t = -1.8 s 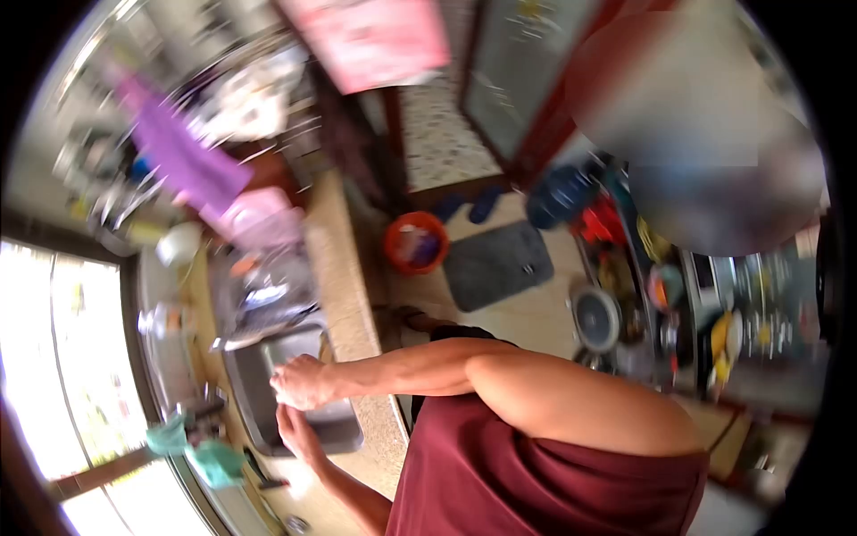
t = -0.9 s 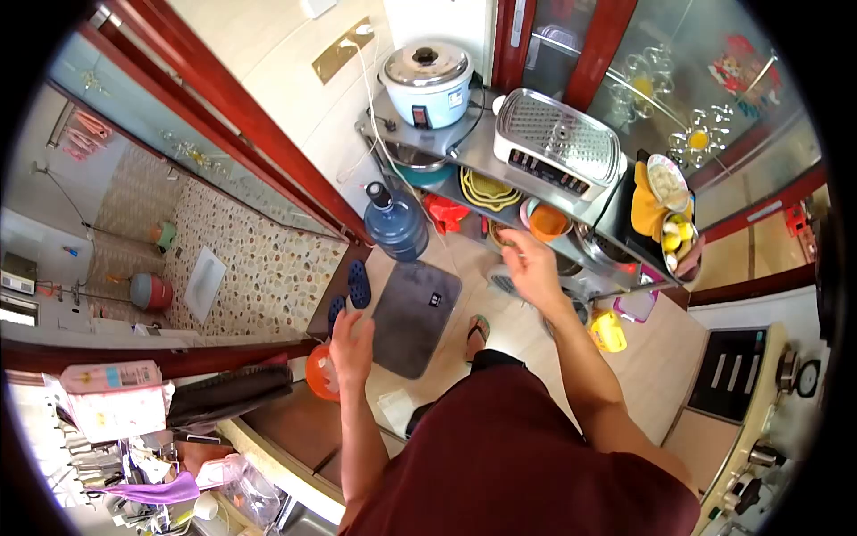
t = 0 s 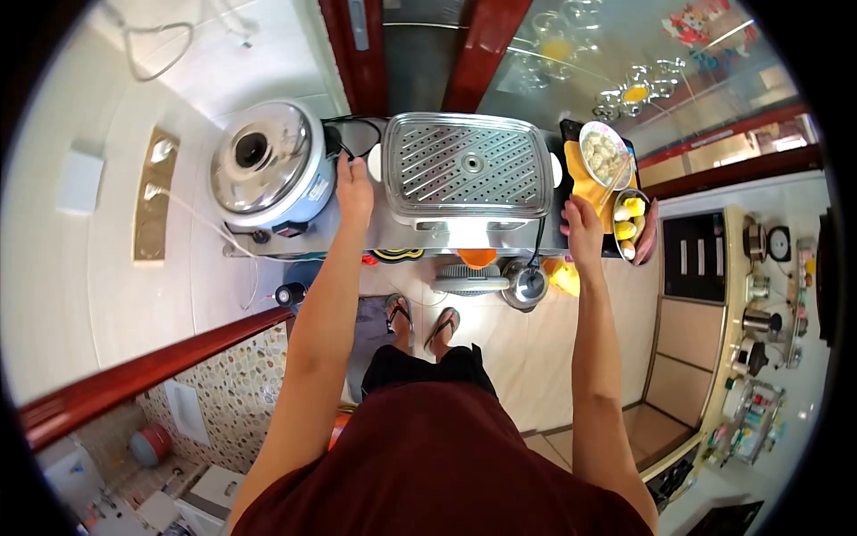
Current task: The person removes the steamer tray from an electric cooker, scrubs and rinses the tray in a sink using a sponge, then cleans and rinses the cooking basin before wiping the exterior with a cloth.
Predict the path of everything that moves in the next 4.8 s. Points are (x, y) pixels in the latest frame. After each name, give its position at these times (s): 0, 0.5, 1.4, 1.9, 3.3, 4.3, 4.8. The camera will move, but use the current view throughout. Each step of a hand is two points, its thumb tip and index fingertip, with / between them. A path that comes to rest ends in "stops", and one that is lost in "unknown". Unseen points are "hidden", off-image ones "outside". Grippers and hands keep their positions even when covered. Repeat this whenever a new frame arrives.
perforated steel steamer tray with white handles: (467, 163) (467, 164) (467, 168) (483, 192) (575, 424) outside outside
electric cooker with black basin and power cord: (467, 225) (466, 226) (464, 230) (480, 246) (552, 420) outside outside
left hand: (356, 159)/(344, 155) (363, 162)/(371, 165) (381, 167)/(387, 161) (389, 179)/(394, 175) (579, 352)/(578, 346) outside outside
right hand: (569, 204)/(569, 196) (559, 164)/(543, 166) (561, 164)/(541, 161) (582, 199)/(561, 193) (593, 486)/(589, 466) outside outside

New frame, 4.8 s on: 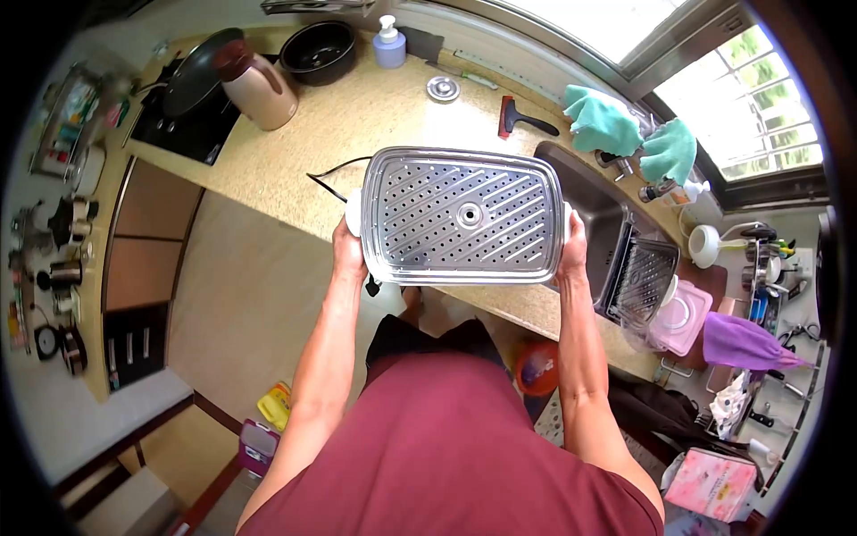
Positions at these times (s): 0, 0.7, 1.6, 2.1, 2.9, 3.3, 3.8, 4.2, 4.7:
perforated steel steamer tray with white handles: (465, 214) (447, 174) (447, 169) (512, 195) (574, 240) (564, 241) (560, 223) (564, 224) (584, 221)
electric cooker with black basin and power cord: (462, 234) (445, 205) (437, 198) (445, 178) stops
left hand: (365, 215)/(373, 204) (358, 169)/(365, 164) (353, 166)/(355, 158) (343, 150)/(347, 147) (341, 166)/(341, 178) (327, 181)/(328, 193) (530, 241)/(527, 239) (549, 250)/(542, 249) (563, 226)/(563, 226)
right hand: (574, 212)/(549, 204) (544, 171)/(524, 166) (540, 178)/(534, 176) (600, 241)/(593, 230) (603, 288)/(601, 286) (587, 275)/(586, 274) (582, 254)/(570, 251) (590, 272)/(584, 273) (618, 179)/(611, 172)

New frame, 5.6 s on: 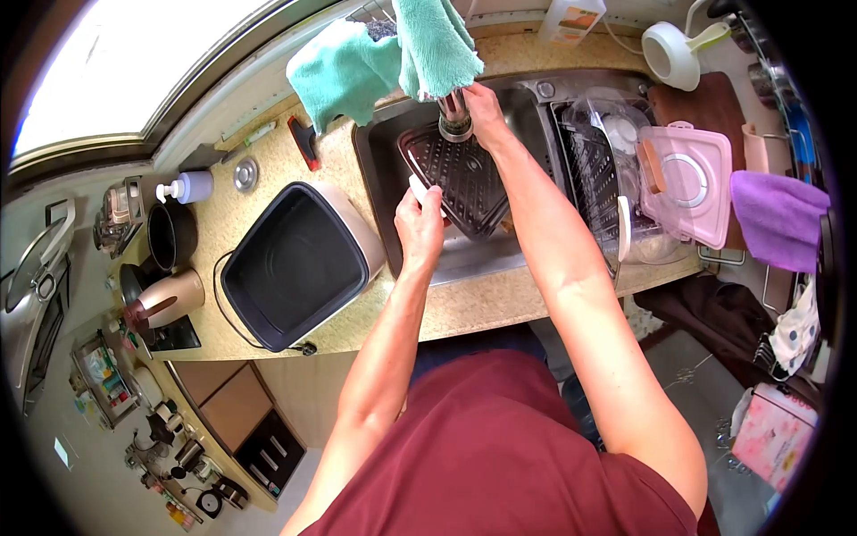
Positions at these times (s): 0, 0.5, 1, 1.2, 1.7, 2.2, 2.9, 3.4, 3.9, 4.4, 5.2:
perforated steel steamer tray with white handles: (458, 181) (485, 155) (465, 177) (455, 178) (460, 184) (463, 184) (494, 176) (474, 180) (491, 163) (499, 173) (496, 177)
brown scrubbing sponge: (508, 224) (494, 216) (500, 200) (483, 178) hidden hidden (443, 168) (471, 144) (440, 175) (454, 122) (455, 130)
left hand: (434, 188)/(441, 187) (464, 157)/(455, 143) (429, 174)/(424, 161) (423, 175)/(418, 160) (409, 165)/(410, 159) (417, 169)/(419, 162) (417, 159)/(421, 153) (436, 161)/(438, 153) (428, 152)/(437, 146) (442, 151)/(448, 149) (432, 138)/(451, 146)
right hand: (455, 90)/(449, 84) (504, 217)/(503, 217) (516, 193)/(516, 187) (488, 183)/(486, 171) (446, 149)/(442, 136) (439, 138)/(440, 134) (458, 161)/(454, 148) (479, 155)/(474, 141) (470, 180)/(465, 160) (465, 138)/(460, 118) (478, 143)/(471, 125)

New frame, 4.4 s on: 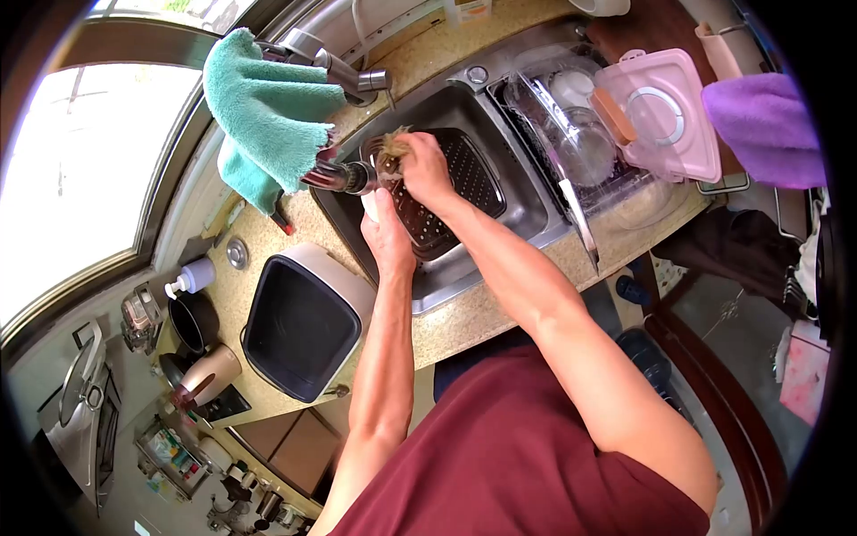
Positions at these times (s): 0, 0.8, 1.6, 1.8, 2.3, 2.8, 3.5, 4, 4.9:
perforated steel steamer tray with white handles: (445, 188) (445, 191) (446, 179) (449, 175) (452, 176) (438, 215) (436, 209) (428, 185) (426, 201)
brown scrubbing sponge: (394, 146) (401, 153) (448, 175) (432, 200) (424, 208) (429, 166) (403, 156) (447, 214) (483, 211)
left hand: (378, 189)/(389, 182) (365, 180)/(391, 177) (402, 157)/(402, 164) (400, 159)/(399, 164) (398, 157)/(396, 163) (396, 218)/(395, 213) (365, 198)/(388, 191) (354, 184)/(382, 180) (382, 227)/(369, 203)
right hand: (404, 163)/(391, 145) (419, 162)/(407, 146) (461, 188)/(448, 166) (454, 216)/(438, 193) (455, 211)/(438, 196) (433, 173)/(422, 159) (410, 164)/(395, 151) (460, 223)/(442, 220) (477, 219)/(478, 200)

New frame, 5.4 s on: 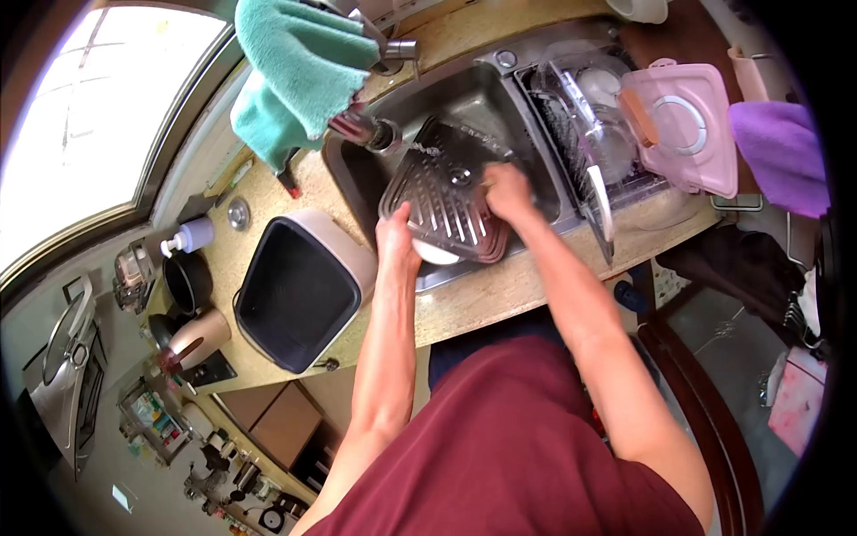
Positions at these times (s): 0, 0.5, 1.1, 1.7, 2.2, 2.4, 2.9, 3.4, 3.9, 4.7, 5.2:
perforated steel steamer tray with white handles: (453, 190) (432, 201) (422, 227) (423, 224) (443, 206) (444, 215) (423, 208) (425, 195) (442, 176) (413, 186) (420, 186)
brown scrubbing sponge: (487, 180) (393, 167) (417, 136) (403, 155) (482, 140) (447, 120) (368, 149) (418, 152) (390, 171) (403, 181) (401, 165)
left hand: (406, 203)/(411, 192) (396, 217)/(389, 193) (388, 244)/(384, 220) (386, 243)/(386, 225) (402, 264)/(396, 242) (375, 247)/(389, 226) (337, 210)/(354, 197) (373, 220)/(368, 206) (386, 192)/(398, 188) (359, 209)/(361, 199) (355, 203)/(366, 193)
right hand: (487, 181)/(483, 175) (392, 163)/(391, 155) (408, 137)/(409, 131) (408, 161)/(400, 151) (478, 146)/(475, 130) (454, 130)/(444, 117) (367, 157)/(363, 150) (420, 156)/(416, 139) (387, 169)/(381, 149) (413, 176)/(403, 159) (401, 178)/(391, 159)

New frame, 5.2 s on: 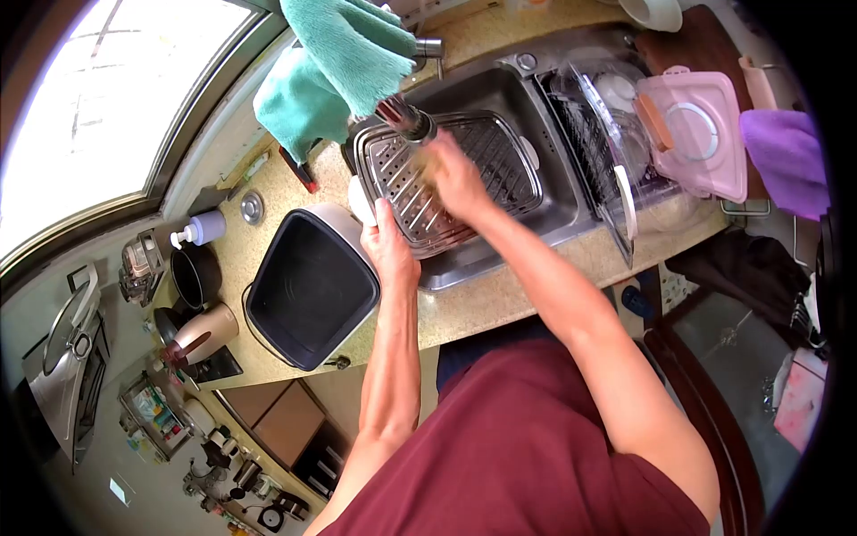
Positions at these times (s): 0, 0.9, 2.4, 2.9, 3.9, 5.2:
perforated steel steamer tray with white handles: (445, 182) (436, 169) (436, 177) (458, 163) (425, 180) (440, 190)
brown scrubbing sponge: (423, 162) (438, 199) (485, 208) (518, 197) (434, 257) (434, 257)
left hand: (380, 197)/(390, 187) (370, 190)/(385, 181) (399, 196)/(405, 195) (433, 167)/(430, 161) (455, 174)/(451, 156) (405, 171)/(409, 165)
right hand: (425, 174)/(415, 155) (453, 200)/(441, 177) (489, 212)/(486, 201) (516, 198)/(515, 179) (498, 170)/(487, 164) (459, 129)/(456, 123)

